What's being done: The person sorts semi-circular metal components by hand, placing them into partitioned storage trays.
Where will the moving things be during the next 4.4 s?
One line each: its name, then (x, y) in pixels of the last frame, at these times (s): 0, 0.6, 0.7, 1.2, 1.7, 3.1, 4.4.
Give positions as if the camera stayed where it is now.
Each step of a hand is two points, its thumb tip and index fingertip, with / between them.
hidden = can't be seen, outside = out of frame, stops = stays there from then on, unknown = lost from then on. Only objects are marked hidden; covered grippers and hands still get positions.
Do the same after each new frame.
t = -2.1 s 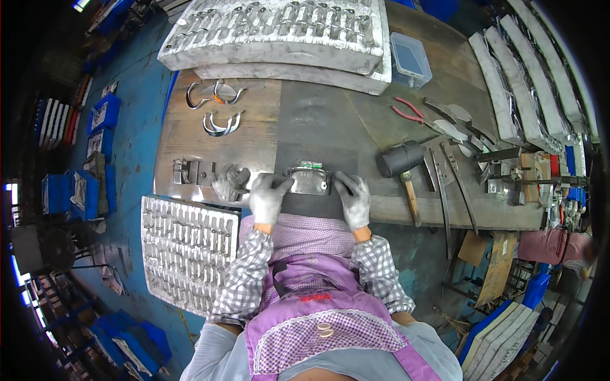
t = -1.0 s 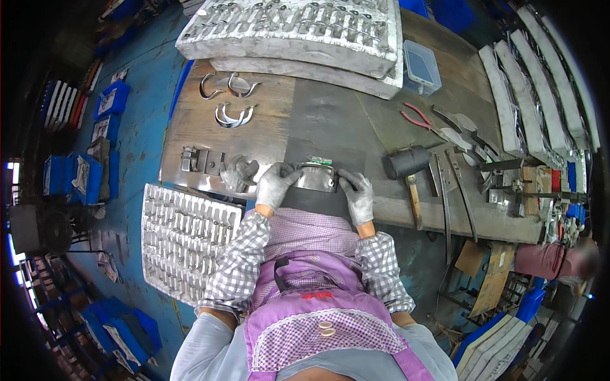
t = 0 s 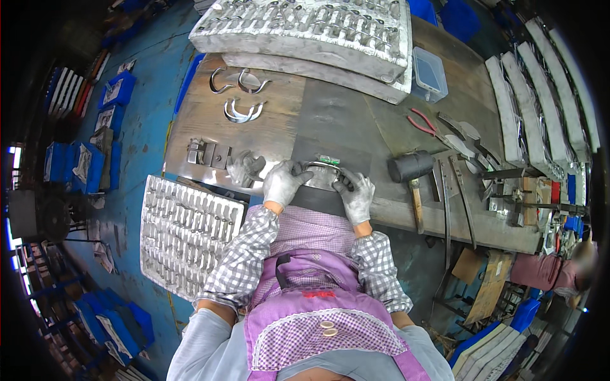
black rubber mallet with wooden handle: (413, 175) (413, 175) (415, 172) (371, 166) (322, 180) (407, 178) (407, 178)
semi-circular metal clamp: (323, 166) (238, 198) (232, 185) (233, 186) (237, 192) (321, 166) (324, 165)
left hand: (309, 175)/(294, 174) (251, 199)/(252, 201) (233, 194)/(236, 197) (236, 194)/(235, 192) (245, 198)/(246, 194) (304, 176)/(294, 175) (310, 175)/(296, 177)
right hand: (334, 186)/(341, 172) (406, 189)/(419, 181) (410, 193)/(427, 188) (363, 186)/(361, 190) (237, 237)/(242, 227) (343, 181)/(345, 172) (341, 183)/(344, 173)

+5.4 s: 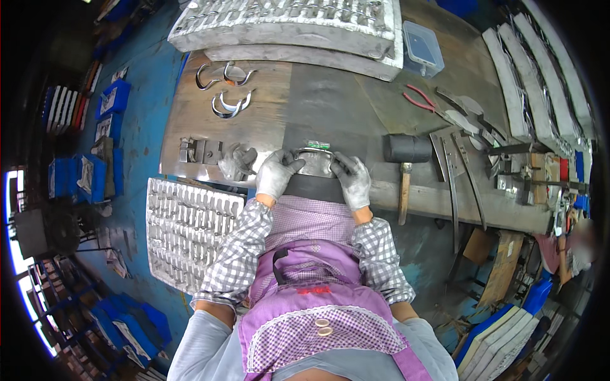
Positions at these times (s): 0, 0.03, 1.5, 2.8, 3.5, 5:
semi-circular metal clamp: (315, 150) (315, 150) (286, 173) (273, 86) stops
semi-circular metal clamp: (225, 114) (225, 114) (225, 114) (311, 156) (313, 155) (290, 91)
left hand: (302, 163)/(290, 164) (302, 163)/(290, 164) (266, 150)/(282, 162) (287, 163)/(288, 167) (301, 166)/(287, 167) (232, 95)/(224, 95)
right hand: (331, 169)/(336, 157) (332, 169)/(337, 157) (315, 178)/(309, 167) (326, 169)/(329, 162) (333, 170)/(338, 159) (354, 172)/(353, 162)

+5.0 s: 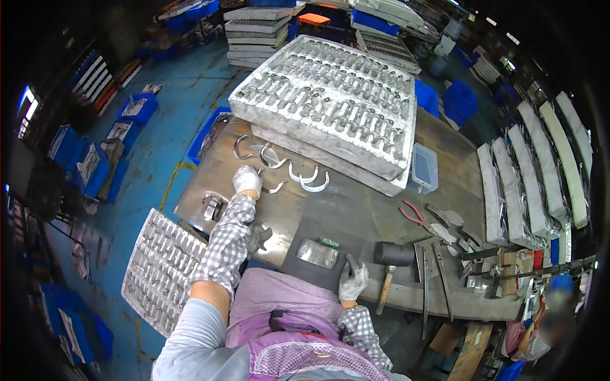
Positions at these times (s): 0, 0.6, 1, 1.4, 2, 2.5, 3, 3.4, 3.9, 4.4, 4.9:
semi-circular metal clamp: (268, 190) (315, 255) (323, 244) (319, 245) (321, 242) (280, 240) (310, 262) (323, 246) (322, 244) (310, 267) (301, 183)
left hand: (263, 171)/(257, 168) (290, 246)/(298, 257) (308, 251)/(298, 249) (305, 251)/(296, 249) (310, 249)/(298, 246) (271, 226)/(276, 232) (291, 250)/(298, 262) (308, 251)/(300, 249) (306, 251)/(296, 250) (291, 248)/(300, 261) (299, 173)/(297, 181)
right hand: (348, 265)/(350, 257) (321, 269)/(322, 261) (334, 260)/(335, 254) (333, 261)/(338, 254) (329, 259)/(335, 249) (341, 262)/(345, 253) (316, 272)/(319, 262) (334, 260)/(336, 253) (333, 261)/(338, 252) (324, 267)/(321, 261) (346, 260)/(347, 252)

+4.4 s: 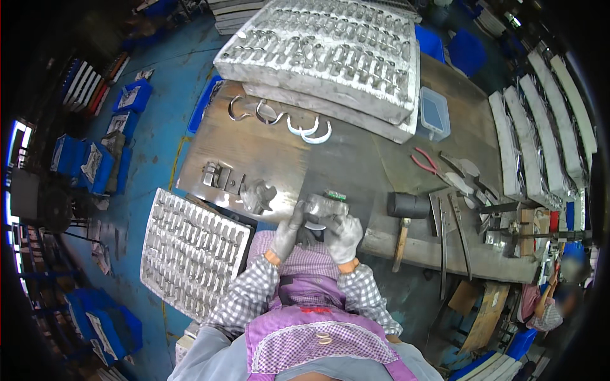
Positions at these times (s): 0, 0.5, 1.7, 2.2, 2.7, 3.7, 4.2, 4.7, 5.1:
semi-circular metal clamp: (315, 227) (300, 136) (294, 143) stops
semi-circular metal clamp: (267, 122) (267, 122) (327, 203) (328, 200) (333, 198) (172, 277) hidden hidden hidden
semi-circular metal clamp: hidden hidden hidden hidden hidden hidden (163, 274) (190, 248) (309, 216)
left hand: (293, 208)/(306, 221) (298, 126)/(297, 136) (306, 203)/(304, 205) (314, 210)/(302, 210) (318, 207)/(304, 207) (179, 278)/(179, 276) (169, 253)/(165, 257) (189, 253)/(190, 251) (287, 225)/(294, 228)
right hand: (332, 225)/(328, 219) (356, 215)/(358, 207) (336, 220)/(338, 213) (346, 216)/(347, 209) (339, 218)/(347, 206) (309, 237)/(306, 230) (306, 240)/(301, 234) (284, 245)/(280, 238) (322, 224)/(324, 221)

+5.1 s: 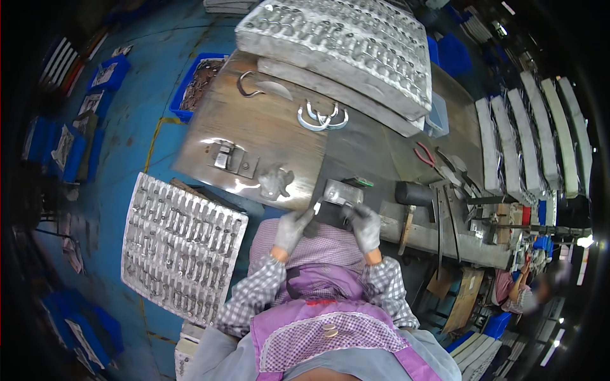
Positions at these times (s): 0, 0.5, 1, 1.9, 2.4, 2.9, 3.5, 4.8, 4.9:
semi-circular metal clamp: (329, 203) (343, 187) (343, 188) (149, 250) hidden hidden hidden hidden hidden
semi-circular metal clamp: (242, 90) (242, 90) (242, 90) (242, 90) (242, 90) (250, 113) (343, 185) stops
left hand: (307, 213)/(312, 215) (330, 194)/(318, 193) (330, 195)/(316, 194) (154, 254)/(150, 255) (214, 190)/(211, 180) (248, 96)/(241, 93) (317, 188)/(316, 193) (325, 189)/(314, 191) (326, 190)/(315, 189)
right hand: (343, 211)/(342, 208) (360, 201)/(363, 194) (354, 204)/(361, 193) (317, 220)/(312, 213) (376, 199)/(378, 195) (370, 207)/(371, 201) (351, 205)/(352, 198) (356, 201)/(359, 192) (356, 201)/(358, 194)

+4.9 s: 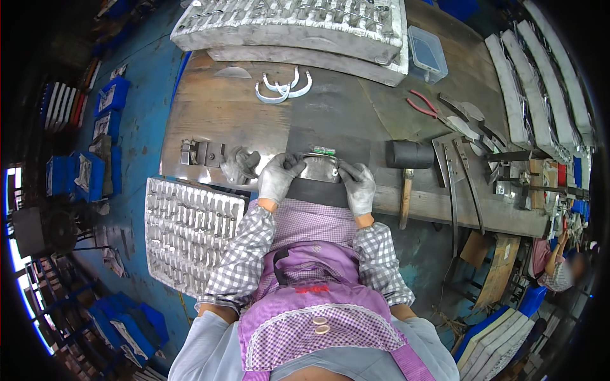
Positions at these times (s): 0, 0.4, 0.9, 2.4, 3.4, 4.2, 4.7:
semi-circular metal clamp: (319, 155) (320, 159) (320, 156) (330, 156) (332, 159) (320, 155) (325, 126)
steel gauge block with base plate: (318, 168) (318, 168) (318, 168) (318, 168) (318, 168) (316, 168) (322, 145)
left hand: (304, 165)/(294, 166) (304, 167)/(294, 167) (301, 164)/(293, 164) (306, 192)/(309, 176) (312, 168)/(308, 155) (311, 178)/(299, 149) (312, 157)/(300, 140)
right hand: (340, 173)/(342, 165) (334, 176)/(340, 163) (336, 175)/(342, 160) (348, 176)/(352, 163) (351, 181)/(360, 167) (330, 190)/(336, 173) (326, 167)/(341, 156)

